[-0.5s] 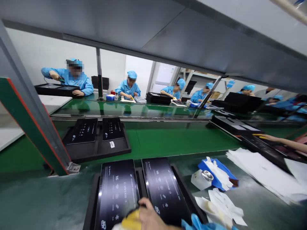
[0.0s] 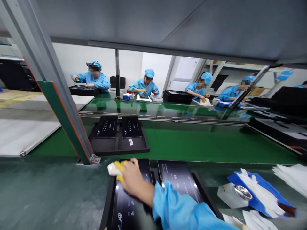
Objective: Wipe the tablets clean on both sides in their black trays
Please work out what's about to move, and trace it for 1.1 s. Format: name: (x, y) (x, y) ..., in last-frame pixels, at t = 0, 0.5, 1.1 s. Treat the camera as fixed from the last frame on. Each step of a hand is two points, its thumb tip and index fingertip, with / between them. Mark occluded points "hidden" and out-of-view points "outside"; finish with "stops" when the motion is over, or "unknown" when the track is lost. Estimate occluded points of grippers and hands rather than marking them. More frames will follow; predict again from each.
white wiping cloth: (113, 169) (121, 169) (138, 167)
right hand: (116, 180)/(116, 169) (125, 178)/(124, 167) (142, 176)/(139, 164)

